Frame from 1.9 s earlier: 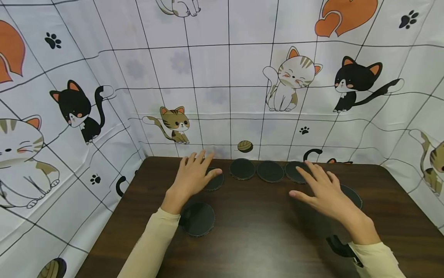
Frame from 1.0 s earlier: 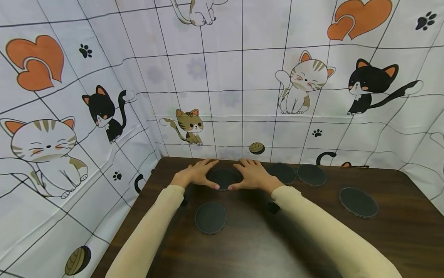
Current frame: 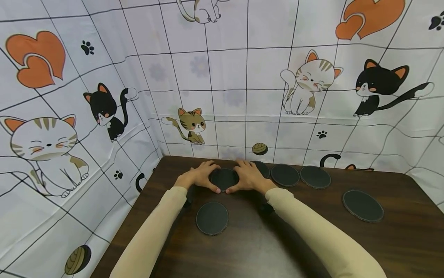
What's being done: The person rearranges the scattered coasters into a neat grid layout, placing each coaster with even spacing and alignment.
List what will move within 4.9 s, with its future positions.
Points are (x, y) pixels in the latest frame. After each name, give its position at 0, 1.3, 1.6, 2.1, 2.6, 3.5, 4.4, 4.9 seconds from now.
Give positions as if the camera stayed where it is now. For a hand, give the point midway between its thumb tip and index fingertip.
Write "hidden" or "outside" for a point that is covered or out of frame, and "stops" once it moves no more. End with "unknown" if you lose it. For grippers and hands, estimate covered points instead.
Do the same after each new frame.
round black slate coaster: (224, 179) (258, 192) (259, 201) (258, 206) stops
left hand: (223, 178) (256, 191) (256, 199) (253, 204) (253, 204) (253, 204) (245, 202) (219, 207)
right hand: (232, 179) (267, 194) (268, 202) (267, 207) (266, 207) (266, 207) (263, 204) (240, 203)

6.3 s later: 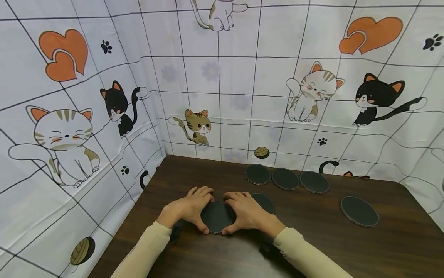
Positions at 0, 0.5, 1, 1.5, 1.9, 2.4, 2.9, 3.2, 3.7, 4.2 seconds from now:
round black slate coaster: (218, 217) (243, 210) (280, 211) (293, 214) stops
left hand: (215, 216) (240, 209) (278, 209) (292, 211) (291, 212) (289, 211) (285, 200) (275, 186) (261, 174) (254, 175)
right hand: (225, 217) (252, 211) (291, 214) (306, 216) (304, 215) (302, 216) (296, 208) (287, 194) (270, 179) (266, 176)

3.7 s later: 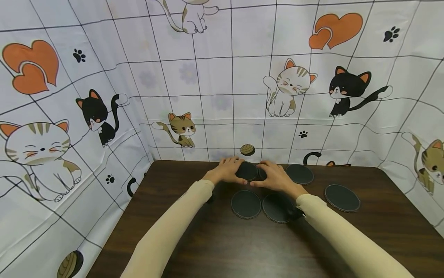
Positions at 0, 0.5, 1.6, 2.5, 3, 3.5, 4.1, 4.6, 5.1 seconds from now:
round black slate coaster: (246, 171) (245, 171) (255, 169) (312, 200) (315, 210) stops
left hand: (248, 171) (241, 172) (251, 171) (302, 199) (304, 209) (302, 208) (297, 196) (269, 171) (266, 174)
right hand: (256, 175) (253, 173) (263, 171) (322, 205) (324, 213) (324, 212) (318, 202) (296, 178) (283, 179)

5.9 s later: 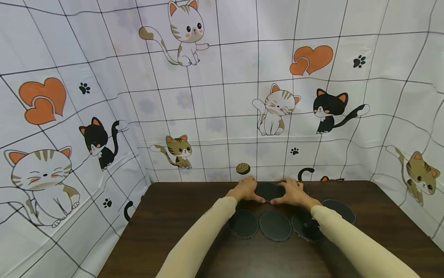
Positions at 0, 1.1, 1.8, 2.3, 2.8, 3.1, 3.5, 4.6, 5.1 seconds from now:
round black slate coaster: (268, 191) (258, 193) (246, 249) (245, 258) stops
left hand: (262, 195) (251, 195) (237, 249) (235, 260) (234, 259) (232, 256) (246, 221) (282, 190) (287, 192)
right hand: (276, 193) (267, 197) (255, 249) (252, 259) (252, 260) (254, 255) (267, 227) (303, 194) (304, 191)

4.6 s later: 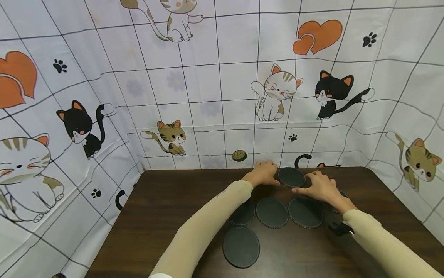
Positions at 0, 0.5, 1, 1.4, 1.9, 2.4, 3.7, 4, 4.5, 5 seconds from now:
round black slate coaster: (291, 178) (292, 177) (291, 177) (291, 177) (295, 175) (292, 192) (282, 250) stops
left hand: (280, 179) (284, 180) (284, 178) (285, 179) (286, 180) (283, 196) (270, 254) (268, 252) (272, 236) (301, 215)
right hand: (300, 183) (302, 179) (299, 180) (299, 182) (301, 181) (302, 197) (291, 253) (289, 252) (297, 244) (327, 219)

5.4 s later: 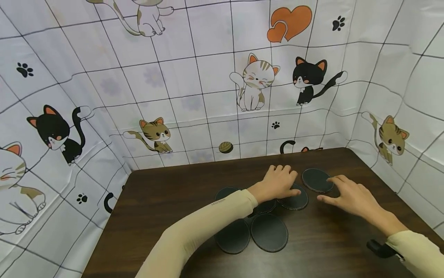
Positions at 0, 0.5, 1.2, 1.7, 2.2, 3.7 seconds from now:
round black slate coaster: (318, 181) (320, 181) (318, 181) (319, 180) (322, 189) (309, 229)
left hand: (299, 186) (312, 182) (310, 182) (311, 181) (313, 187) (294, 228)
right hand: (324, 189) (326, 184) (329, 184) (328, 183) (333, 191) (319, 231)

